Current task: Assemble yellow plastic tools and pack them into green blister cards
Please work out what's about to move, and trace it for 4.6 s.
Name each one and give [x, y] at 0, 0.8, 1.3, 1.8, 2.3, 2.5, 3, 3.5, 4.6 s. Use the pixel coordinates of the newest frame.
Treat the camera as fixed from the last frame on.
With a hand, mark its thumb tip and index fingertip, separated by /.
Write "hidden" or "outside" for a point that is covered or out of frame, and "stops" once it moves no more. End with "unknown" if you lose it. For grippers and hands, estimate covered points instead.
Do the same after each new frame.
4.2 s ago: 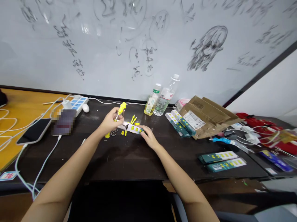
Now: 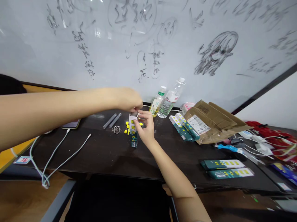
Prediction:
left hand: [134, 112]/[132, 114] [135, 115]/[140, 114] [143, 119]/[143, 116] [145, 120]/[139, 114] [145, 120]/[139, 112] [145, 120]/[140, 112] [144, 120]/[141, 112] [142, 122]/[143, 114] [139, 115]/[139, 117]
right hand: [135, 121]/[139, 118] [141, 121]/[142, 115] [149, 117]/[149, 111] [146, 113]/[145, 112] [147, 115]/[144, 115] [146, 116]/[143, 115] [147, 117]/[143, 115] [145, 121]/[145, 114] [144, 123]/[144, 119]

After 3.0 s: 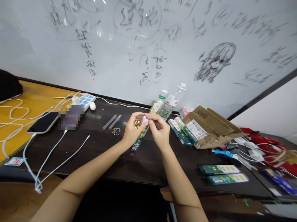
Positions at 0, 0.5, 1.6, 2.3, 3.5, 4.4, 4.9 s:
green and white package: [140, 135] [140, 135] [139, 134] [138, 130] [179, 122] [181, 127] [186, 130]
left hand: [147, 123]/[144, 115] [146, 125]/[147, 117] [142, 119]/[142, 121] [140, 121]/[140, 113] [135, 133]/[137, 128] [136, 138]/[139, 138] [132, 132]/[133, 134]
right hand: [151, 121]/[147, 119] [148, 125]/[148, 117] [147, 126]/[147, 123] [138, 134]/[145, 122] [179, 137]/[185, 133] [184, 134]/[188, 131] [142, 123]/[138, 121]

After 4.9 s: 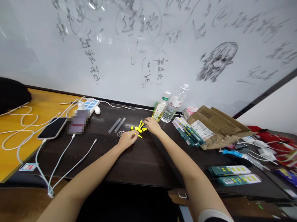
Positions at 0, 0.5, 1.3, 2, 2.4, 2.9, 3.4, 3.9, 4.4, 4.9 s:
yellow plastic stem: hidden hidden [132, 127] [130, 123] [131, 124] [133, 125] [134, 129] [133, 130] [139, 134] [138, 135]
small round yellow cap: hidden hidden [138, 135] [141, 130] [141, 130] [141, 130] [141, 131] [144, 127] [143, 132] [143, 133]
left hand: [137, 134]/[138, 136] [132, 130]/[133, 132] [137, 130]/[136, 134] [129, 125]/[132, 127] unknown
right hand: [146, 125]/[142, 122] [145, 125]/[144, 126] [137, 139]/[138, 136] [147, 135]/[145, 133] [144, 136]/[142, 135] [144, 136]/[142, 136] [141, 132]/[141, 129] [144, 127]/[143, 126] [144, 134]/[143, 131] [143, 135]/[142, 131]

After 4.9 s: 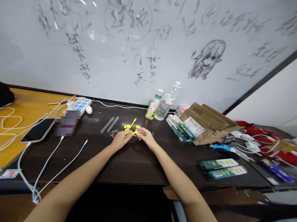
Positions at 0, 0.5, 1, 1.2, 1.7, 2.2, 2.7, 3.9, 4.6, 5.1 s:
yellow plastic stem: [131, 134] [131, 135] [132, 135] [130, 134] [128, 126] [114, 119] [112, 118] [116, 120] [106, 117] [106, 117]
thin rubber band: [114, 133] [114, 133] [114, 133] [114, 133] [114, 133] [114, 133] [114, 133] [114, 133] [114, 133] [115, 141]
left hand: [133, 134]/[134, 136] [134, 134]/[134, 137] [134, 136]/[135, 138] [133, 134]/[133, 135] [127, 126]/[129, 128] [115, 120]/[116, 123] [113, 119]/[115, 122] [116, 120]/[118, 122] [106, 117]/[109, 119] [106, 117]/[109, 119]
right hand: [136, 134]/[136, 130] [137, 133]/[138, 131] [135, 135]/[137, 135] [138, 131]/[137, 133] [134, 137]/[133, 136] [133, 137]/[132, 138] [122, 141]/[121, 138] [129, 135]/[128, 134] [120, 134]/[119, 135] [117, 136]/[116, 136]

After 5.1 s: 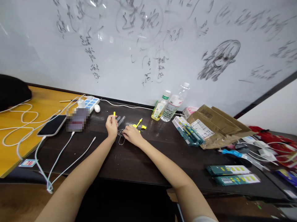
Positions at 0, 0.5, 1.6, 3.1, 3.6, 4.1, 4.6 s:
yellow plastic stem: [114, 115] [113, 115] [123, 118] [137, 132] stops
left hand: [114, 115]/[116, 118] [113, 115]/[116, 117] [123, 119]/[125, 120] [141, 134]/[141, 133] [139, 133]/[138, 135] [139, 132]/[136, 138] [138, 132]/[136, 138]
right hand: [123, 135]/[123, 135] [122, 133]/[119, 134] [135, 132]/[136, 132] [143, 133]/[145, 135] [138, 136]/[140, 136] [139, 137]/[140, 139] [138, 137]/[139, 141]

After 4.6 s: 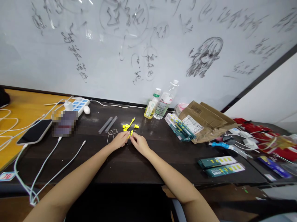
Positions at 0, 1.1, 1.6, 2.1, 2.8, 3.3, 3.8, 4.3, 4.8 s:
left hand: [130, 133]/[128, 139] [131, 132]/[129, 138] [131, 131]/[129, 137] [131, 130]/[129, 137] [130, 135]/[130, 139] [132, 137]/[131, 140] [131, 139]/[131, 140] stops
right hand: [131, 138]/[132, 141] [131, 138]/[131, 141] [132, 135]/[132, 141] [132, 136]/[132, 140] [131, 136]/[131, 135] [133, 134]/[136, 135] [134, 138]/[133, 140] stops

